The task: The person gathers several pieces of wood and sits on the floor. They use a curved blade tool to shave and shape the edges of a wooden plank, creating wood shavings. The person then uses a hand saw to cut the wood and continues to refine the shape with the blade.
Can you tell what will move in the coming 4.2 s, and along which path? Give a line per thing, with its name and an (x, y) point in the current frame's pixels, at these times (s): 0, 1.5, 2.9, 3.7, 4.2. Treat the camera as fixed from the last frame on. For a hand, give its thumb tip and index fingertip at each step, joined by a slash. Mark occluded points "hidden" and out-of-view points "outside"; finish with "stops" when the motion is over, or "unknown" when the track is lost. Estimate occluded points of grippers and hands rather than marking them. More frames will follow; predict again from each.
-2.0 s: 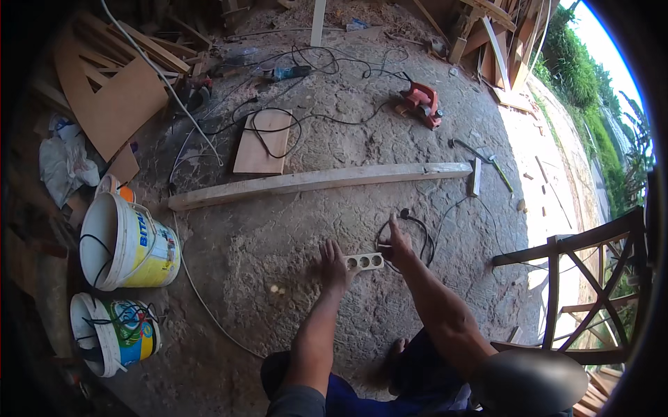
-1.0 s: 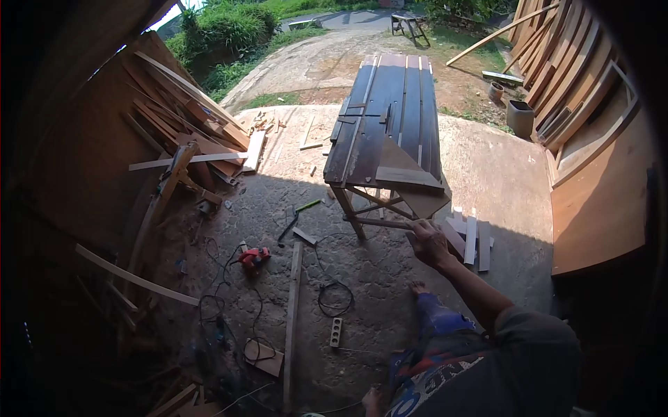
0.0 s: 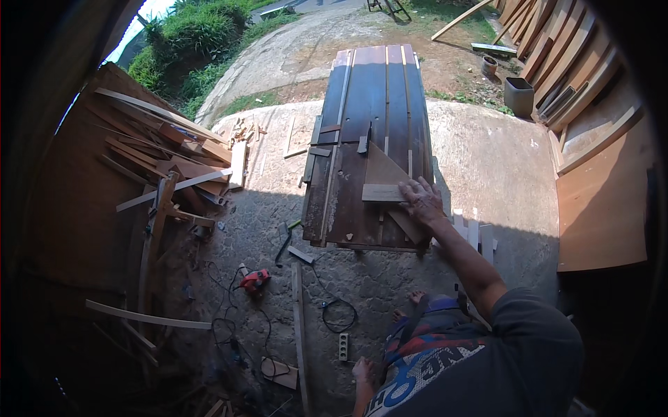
triangular plywood pieces with wooden strip: (391, 193) (392, 146) (393, 139) (402, 143) (402, 143)
left hand: (362, 356)/(367, 358) (353, 361)/(359, 362) (360, 365)/(362, 366) (361, 348)/(363, 351) (418, 321)/(417, 323)
right hand: (401, 206)/(401, 184) (405, 156)/(398, 138) (403, 149)/(400, 128) (474, 360)/(477, 355) (502, 260)/(501, 258)

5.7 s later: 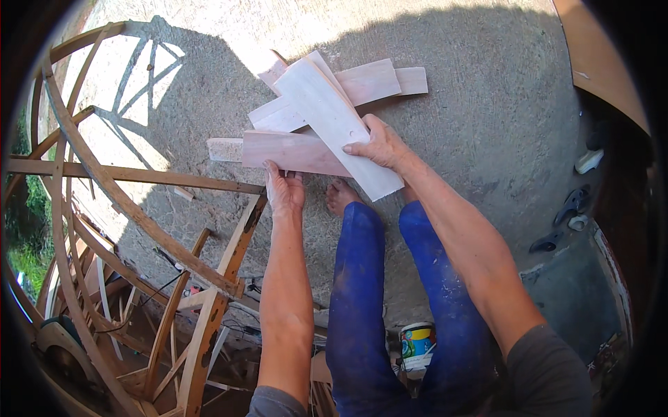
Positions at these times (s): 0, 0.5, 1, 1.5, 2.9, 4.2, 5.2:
stack of short pale planks: (332, 113) (324, 92) (325, 118) (284, 114) (391, 201) (116, 387) (74, 396)
short pinkish wooden plank: (294, 152) (311, 144) (276, 146) (256, 154) (307, 201) outside outside
left hand: (263, 161)/(272, 152) (275, 148)/(291, 146) (270, 146)/(283, 137) (249, 149)/(262, 144) (347, 237)/(344, 198) outside/(142, 411) outside
right hand: (349, 151)/(361, 128) (355, 103)/(338, 69) (339, 144)/(332, 127) (299, 127)/(320, 93) (425, 290)/(434, 178) outside unknown

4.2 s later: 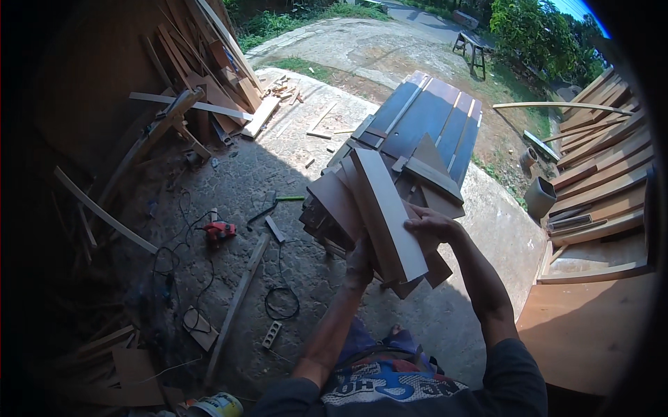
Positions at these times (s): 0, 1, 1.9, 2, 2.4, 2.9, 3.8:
stack of short pale planks: (386, 214) (420, 190) (378, 200) (383, 204) (383, 204) hidden hidden
short pinkish wooden plank: (342, 203) (382, 202) (303, 296) (295, 307) (264, 356) (294, 409) outside
left hand: (361, 231)/(373, 227) (403, 219)/(361, 198) (325, 297)/(291, 294) (313, 304)/(282, 306) (284, 348)/(247, 348) (298, 400)/(293, 413) outside
right hand: (407, 224)/(398, 204) (428, 221)/(441, 175) (373, 244)/(369, 212) (348, 312)/(331, 279) (287, 346)/(275, 340) (250, 356)/(238, 351) (281, 388)/(281, 381)

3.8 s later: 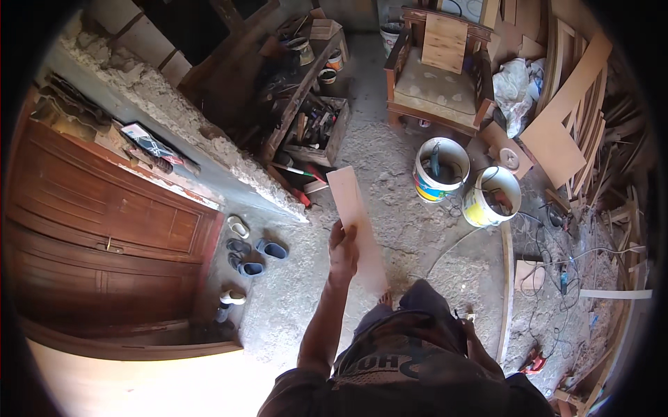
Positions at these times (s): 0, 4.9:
short pinkish wooden plank: (357, 229) (310, 17)
left hand: (354, 229)/(353, 218) (308, 13)/(305, 20)
right hand: (455, 321)/(455, 324) outside

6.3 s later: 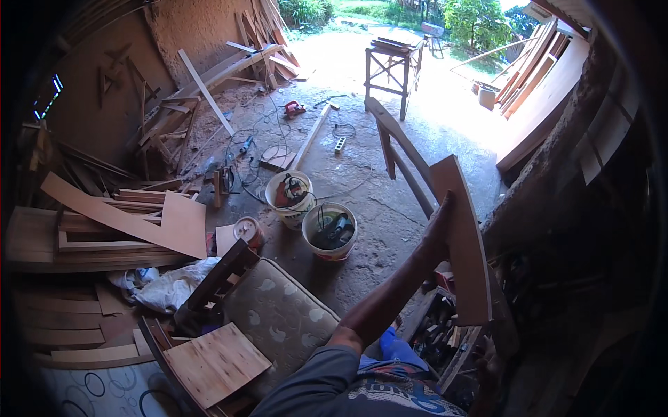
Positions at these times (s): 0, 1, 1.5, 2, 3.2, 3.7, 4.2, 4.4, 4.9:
short pinkish wooden plank: (464, 240) (353, 136) (333, 109) (271, 102) (225, 81) (238, 72) stops
wooden frame saw: (412, 162) (399, 121) (367, 80) (314, 63) (270, 54) stops
left hand: (447, 196)/(466, 201) (338, 120)/(345, 127) (329, 104)/(333, 108) (274, 100)/(269, 104) (229, 81)/(223, 83) (235, 76)/(233, 72) (234, 71)/(234, 71) (228, 84)/(225, 86) (228, 80)/(229, 82)
right hand: (482, 358)/(493, 329) (423, 145)/(428, 145) (387, 92)/(391, 92) (326, 70)/(330, 71) (268, 60)/(270, 62) (266, 62)/(268, 64) (263, 63)/(265, 65) (264, 59)/(269, 60) (265, 55)/(271, 57)

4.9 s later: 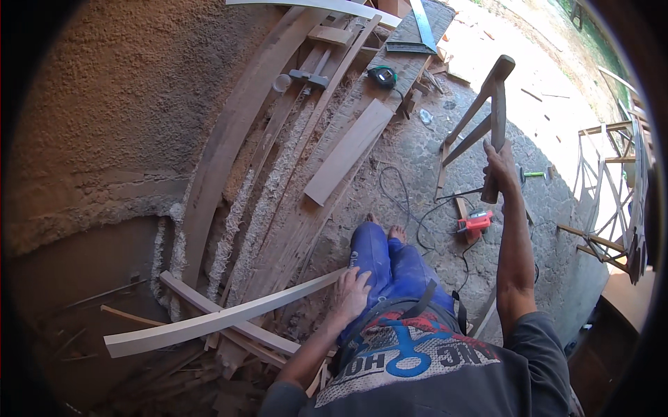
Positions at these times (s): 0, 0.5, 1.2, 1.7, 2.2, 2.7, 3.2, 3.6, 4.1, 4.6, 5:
short pinkish wooden plank: (348, 151) (348, 151) (352, 146) (369, 146) (382, 147) (384, 148) (382, 144) (382, 144) (373, 145) (351, 152) (367, 143)
wooden frame saw: (477, 133) (474, 123) (488, 112) (489, 112) (477, 115) (485, 132) (490, 136) (489, 120) (489, 119) (491, 141) (493, 132)
green and black tape measure: (382, 76) (382, 76) (382, 76) (382, 76) (382, 76) (382, 76) (382, 76) (395, 76) (401, 53) stops
left hand: (371, 285)/(366, 273) (372, 298)/(372, 286) (351, 158)/(339, 125) (363, 168)/(381, 131) (368, 169)/(379, 128) (363, 168)/(375, 135) (360, 156)/(373, 131) (387, 93)/(405, 91) (389, 144)/(414, 123) (382, 138)/(398, 128) (406, 123)/(412, 124)
right hand: (485, 141)/(496, 143) (482, 118)/(492, 122) (506, 123)/(518, 118) (511, 128)/(526, 123) (493, 154)/(516, 145) (475, 175)/(502, 168) (477, 174)/(501, 171) (471, 157)/(497, 153) (476, 153)/(500, 149) (457, 172)/(486, 175) (460, 165)/(485, 167)

